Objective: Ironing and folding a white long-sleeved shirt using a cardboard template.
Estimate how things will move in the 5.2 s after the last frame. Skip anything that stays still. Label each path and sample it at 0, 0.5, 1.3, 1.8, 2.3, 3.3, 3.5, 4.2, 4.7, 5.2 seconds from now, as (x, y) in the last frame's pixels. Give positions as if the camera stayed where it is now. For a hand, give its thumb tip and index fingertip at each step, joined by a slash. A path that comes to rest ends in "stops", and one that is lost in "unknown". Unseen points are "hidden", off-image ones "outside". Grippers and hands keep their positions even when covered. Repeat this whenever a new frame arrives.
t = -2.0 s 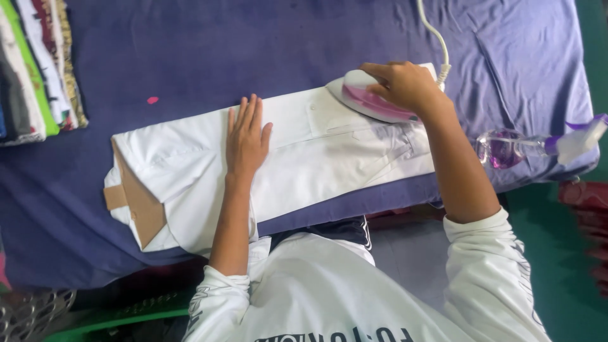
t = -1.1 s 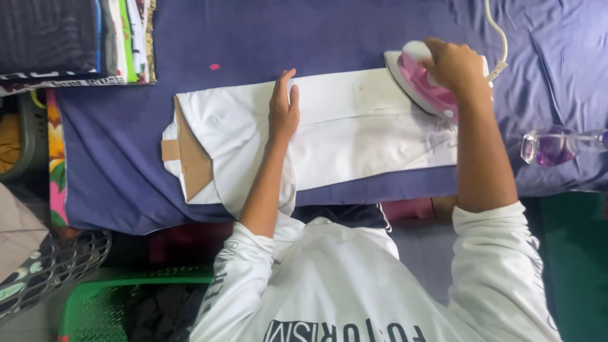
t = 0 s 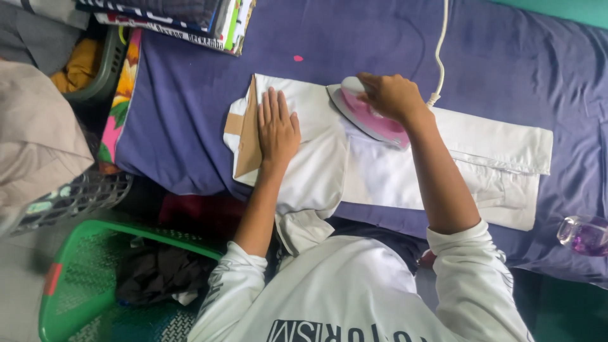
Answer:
pink and white iron: (371, 112) (383, 95) outside (580, 130) outside stops
white long-sleeved shirt: (380, 161) (380, 161) (380, 161) (380, 161) (380, 161) (415, 147) (413, 151) (402, 153) (397, 154) (387, 162)
left hand: (295, 112)/(280, 91) (296, 118)/(278, 92) (351, 161)/(350, 142) (352, 157)/(351, 140) (282, 210)/(273, 204) (281, 232)/(287, 223) (276, 192)/(281, 178) (326, 117)/(327, 99) (313, 107)/(308, 103) (318, 104)/(314, 102)
right hand: (362, 98)/(359, 79) (366, 78)/(372, 69) (598, 134)/outside (580, 145)/(606, 161) unknown

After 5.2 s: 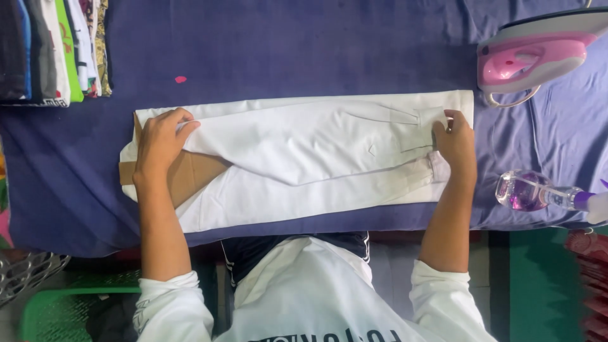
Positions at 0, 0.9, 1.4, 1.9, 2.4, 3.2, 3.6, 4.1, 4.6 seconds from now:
white long-sleeved shirt: (299, 160) (311, 155) (299, 147) stops
left hand: (198, 125)/(192, 124) (197, 111)/(184, 116) (228, 100)/(227, 92) (263, 116)/(269, 91) (268, 115)/(277, 92) (266, 108)/(268, 83) (180, 101)/(162, 81) (220, 109)/(197, 87) (280, 124)/(263, 100)
right hand: (439, 125)/(444, 116) (452, 109)/(462, 113) (374, 104)/(370, 81) (360, 102)/(355, 82) (406, 120)/(415, 96) (350, 111)/(352, 83) (394, 104)/(406, 81) (383, 115)/(396, 91) (373, 126)/(380, 103)

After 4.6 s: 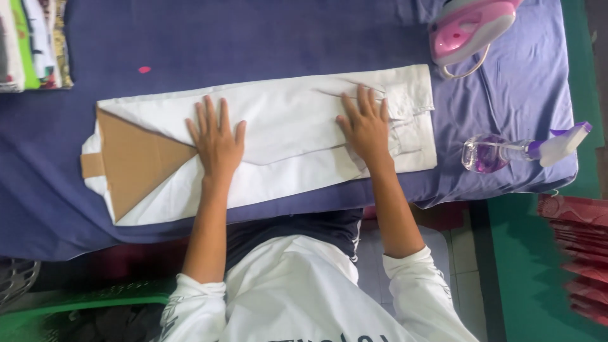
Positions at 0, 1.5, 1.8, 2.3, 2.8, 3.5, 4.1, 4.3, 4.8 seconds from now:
pink and white iron: (470, 27) (341, 122) (348, 123) (289, 140) (255, 134) (306, 127) (357, 104) (418, 51) outside
left hand: (245, 123)/(224, 100) (232, 126)/(207, 100) (231, 129)/(203, 107) (176, 115)/(147, 99) (164, 117)/(141, 100) (165, 117)/(143, 96) (168, 111)/(146, 88) (220, 110)/(207, 77) (348, 132)/(347, 104)
right hand: (337, 118)/(341, 96) (337, 100)/(354, 84) (333, 103)/(351, 89) (270, 123)/(281, 101) (232, 122)/(241, 94) (295, 105)/(310, 92) (359, 86)/(381, 72) (423, 46)/(450, 26) (418, 4)/outside

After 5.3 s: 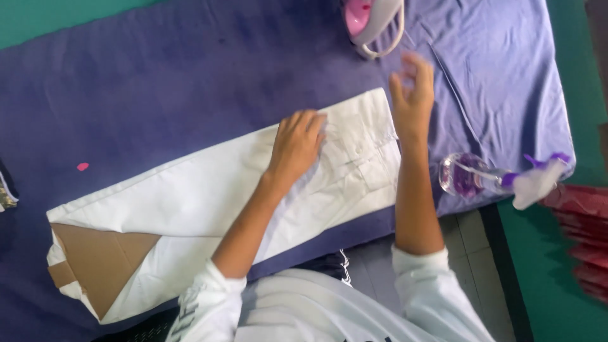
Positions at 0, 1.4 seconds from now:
left hand: (323, 135)/(325, 114) (330, 138)/(341, 117)
right hand: (387, 79)/(406, 56) (364, 212)/(384, 207)

